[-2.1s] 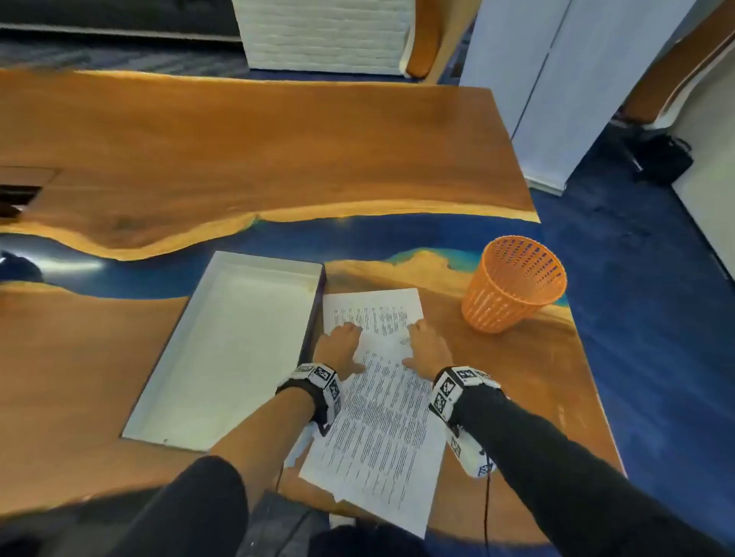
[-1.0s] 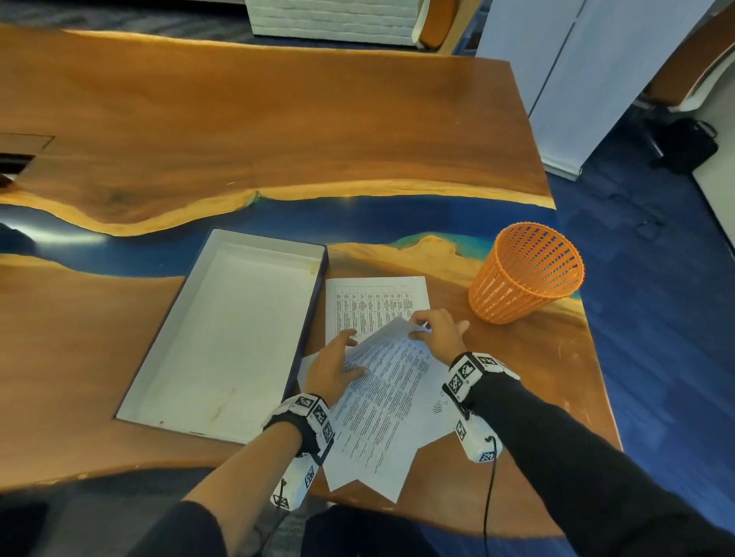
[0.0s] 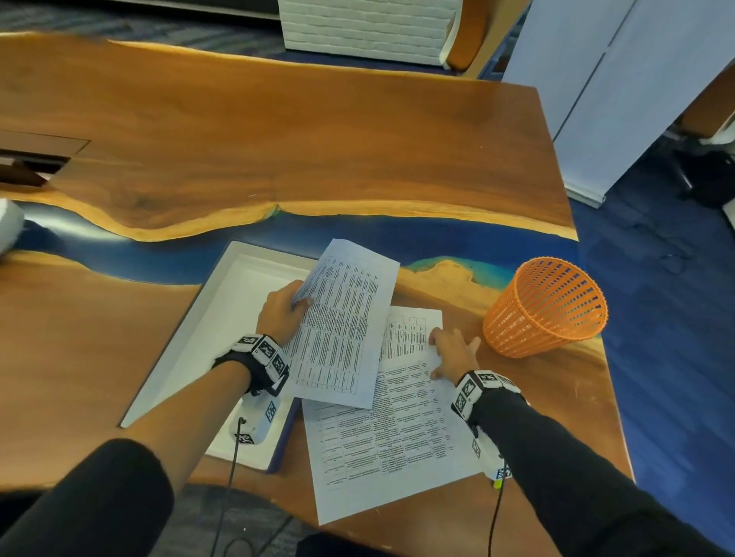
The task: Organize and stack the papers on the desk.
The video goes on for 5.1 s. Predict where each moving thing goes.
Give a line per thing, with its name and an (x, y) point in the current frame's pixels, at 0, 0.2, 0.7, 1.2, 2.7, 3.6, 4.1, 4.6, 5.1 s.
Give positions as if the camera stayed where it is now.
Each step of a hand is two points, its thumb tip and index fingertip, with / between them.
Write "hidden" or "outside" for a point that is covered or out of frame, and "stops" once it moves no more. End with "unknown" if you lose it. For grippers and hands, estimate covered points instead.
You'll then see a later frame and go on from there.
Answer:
printed paper sheet: (341, 323) (343, 322) (340, 324) (342, 323) (362, 305) (401, 275) (403, 276) (386, 280) (340, 292)
printed paper sheet: (385, 430) (385, 430) (385, 430) (387, 433) (375, 315) (405, 279) (405, 278) (386, 282) (339, 290)
left hand: (312, 295)/(314, 292) (314, 295)/(316, 290) (312, 297)/(314, 292) (315, 294)/(316, 289) (338, 286)/(338, 274) (368, 289)/(356, 273) (373, 300)/(366, 284) (346, 284)/(345, 272) (301, 289)/(303, 279)
right hand: (430, 375)/(431, 345) (430, 375)/(432, 350) (431, 371)/(432, 353) (434, 368)/(433, 368) (389, 268)/(404, 236) (422, 299)/(435, 279) (430, 304)/(439, 285) (449, 293)/(443, 286) (396, 334)/(406, 305)

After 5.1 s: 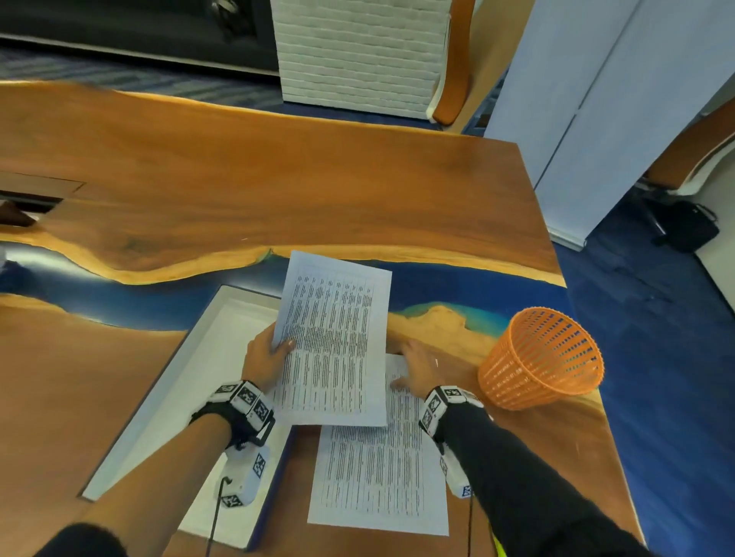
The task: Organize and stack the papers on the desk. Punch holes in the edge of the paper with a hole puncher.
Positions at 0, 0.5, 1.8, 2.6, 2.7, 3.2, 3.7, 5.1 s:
printed paper sheet: (332, 341) (335, 341) (367, 325) hidden hidden hidden hidden hidden
printed paper sheet: (332, 341) (335, 341) (371, 325) hidden hidden hidden hidden hidden
printed paper sheet: (380, 450) (368, 455) (379, 335) (377, 327) (383, 322) (392, 337) (398, 341) (409, 416)
green-handled hole punch: (517, 543) (517, 543) (517, 543) (517, 543) (517, 543) (517, 543) (517, 543) (510, 518)
left hand: (292, 338)/(295, 327) (297, 337)/(300, 329) (335, 324)/(343, 325) (337, 314)/(336, 303) (344, 312)/(343, 300) (351, 340)/(342, 317) (358, 357)/(354, 339) (370, 401)/(373, 388)
right hand: (389, 384)/(399, 353) (383, 351)/(380, 361) (388, 274)/(406, 276) (432, 306)/(436, 284) (424, 320)/(428, 298) (421, 363)/(430, 345) (426, 375)/(428, 361) (489, 505)/(529, 480)

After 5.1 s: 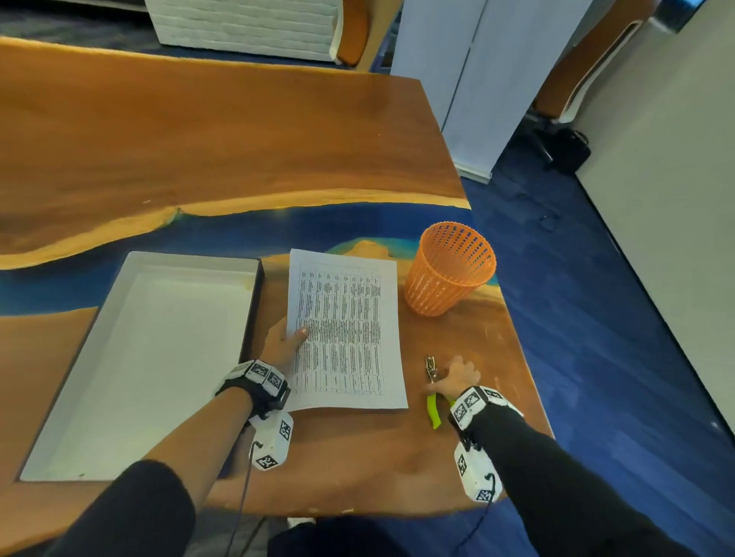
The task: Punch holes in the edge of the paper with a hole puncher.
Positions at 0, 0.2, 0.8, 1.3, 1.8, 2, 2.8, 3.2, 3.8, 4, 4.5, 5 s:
printed paper sheet: (343, 330) (351, 338) (327, 315) (272, 240) (274, 228) (275, 230) (294, 245) (284, 236) (292, 239) (294, 241) (294, 243) (300, 246)
green-handled hole punch: (435, 389) (436, 392) (420, 376) (325, 367) (277, 377) (279, 378) (289, 377) (295, 381) (289, 377) (290, 376) (290, 374) (299, 372)
left hand: (308, 329)/(310, 319) (318, 337)/(318, 325) (293, 317)/(291, 305) (239, 254)/(230, 242) (237, 244)/(231, 229) (240, 246)/(234, 230) (260, 264)/(251, 245) (254, 254)/(244, 234) (262, 258)/(252, 240) (263, 260)/(253, 242) (264, 261)/(254, 244) (270, 267)/(262, 251)
right hand: (422, 391)/(452, 365) (421, 401)/(456, 375) (409, 367)/(423, 367) (318, 369)/(322, 360) (283, 381)/(284, 369) (285, 381)/(287, 370) (293, 380)/(293, 370) (299, 386)/(298, 376) (298, 384)/(300, 374) (298, 385)/(300, 372) (301, 391)/(306, 374) (310, 392)/(314, 375)

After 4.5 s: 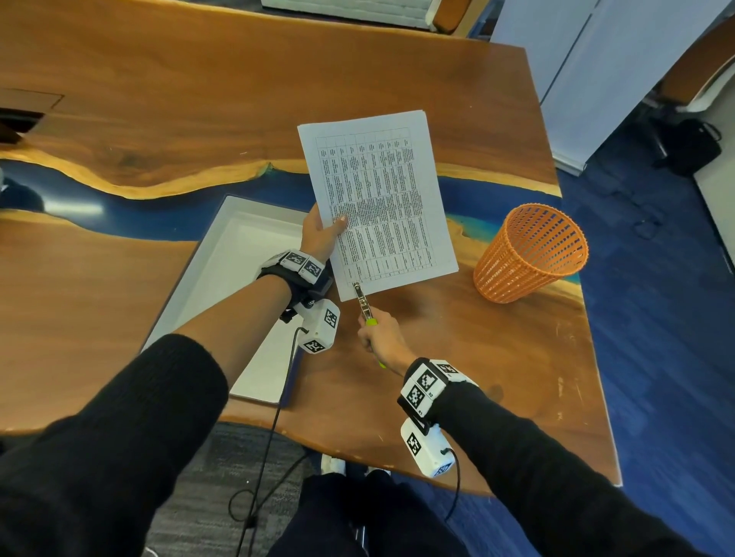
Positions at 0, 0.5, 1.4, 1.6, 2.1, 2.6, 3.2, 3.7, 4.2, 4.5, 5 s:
green-handled hole punch: (369, 322) (375, 324) (370, 321) (370, 322) (371, 321) (372, 319) (380, 322) (393, 323) stops
left hand: (347, 219)/(339, 202) (351, 225)/(344, 210) (345, 222)/(338, 206) (343, 223)/(336, 205) (341, 224)/(333, 208) (339, 227)/(330, 211) (336, 225)/(329, 207) (335, 228)/(329, 211) (338, 229)/(333, 211) stops
right hand: (364, 346)/(371, 331) (371, 349)/(378, 334) (355, 326)/(361, 290) (357, 329)/(361, 289) (362, 337)/(360, 291) (362, 325)/(362, 283) (371, 326)/(377, 312) (381, 325)/(385, 331) (382, 334)/(385, 334) (382, 336)/(387, 334) (382, 342)/(386, 337)

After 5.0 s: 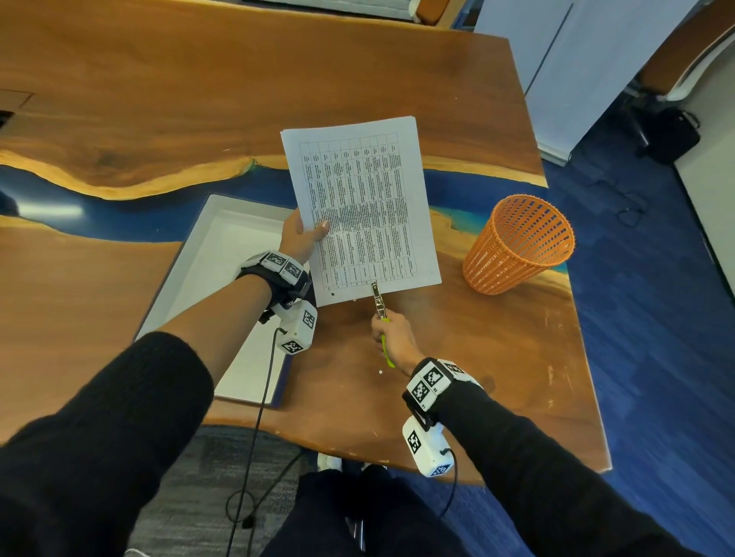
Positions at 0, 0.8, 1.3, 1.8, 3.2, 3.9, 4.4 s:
green-handled hole punch: (382, 322) (384, 309) (384, 307) (384, 308) (411, 303) stops
right hand: (373, 338)/(377, 333) (376, 330)/(381, 326) (373, 317)/(391, 289) (377, 326)/(379, 278) (400, 309)/(400, 317) (401, 306)/(411, 291) (402, 304)/(406, 271)

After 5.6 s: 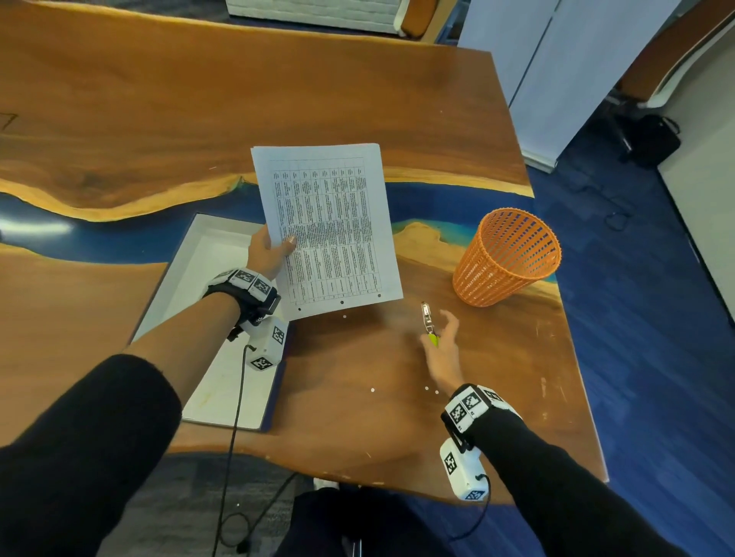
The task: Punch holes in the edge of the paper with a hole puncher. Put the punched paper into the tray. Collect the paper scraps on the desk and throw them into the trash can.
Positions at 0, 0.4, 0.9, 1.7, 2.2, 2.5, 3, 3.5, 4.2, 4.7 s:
printed paper sheet: (327, 231) (325, 244) (337, 247) (384, 229) (401, 246) (400, 242) (287, 261) (228, 319) (219, 326) (219, 326)
green-handled hole punch: (432, 335) (486, 366) hidden hidden hidden (485, 385) stops
left hand: (296, 238)/(291, 225) (294, 250)/(290, 237) (306, 253)/(303, 241) (352, 248)/(351, 232) (359, 265)/(360, 246) (351, 260)/(356, 245) (222, 256)/(217, 244) (175, 318)/(179, 311) (327, 313)/(330, 293) (394, 434)/(403, 363)
right hand: (426, 338)/(439, 312) (473, 373)/(493, 370) (468, 332)/(472, 331) (432, 249)/(434, 236) (453, 273)/(457, 254) (455, 268)/(455, 255) (340, 261)/(332, 252) (269, 316)/(273, 318) (367, 309)/(361, 309) (446, 398)/(445, 385)

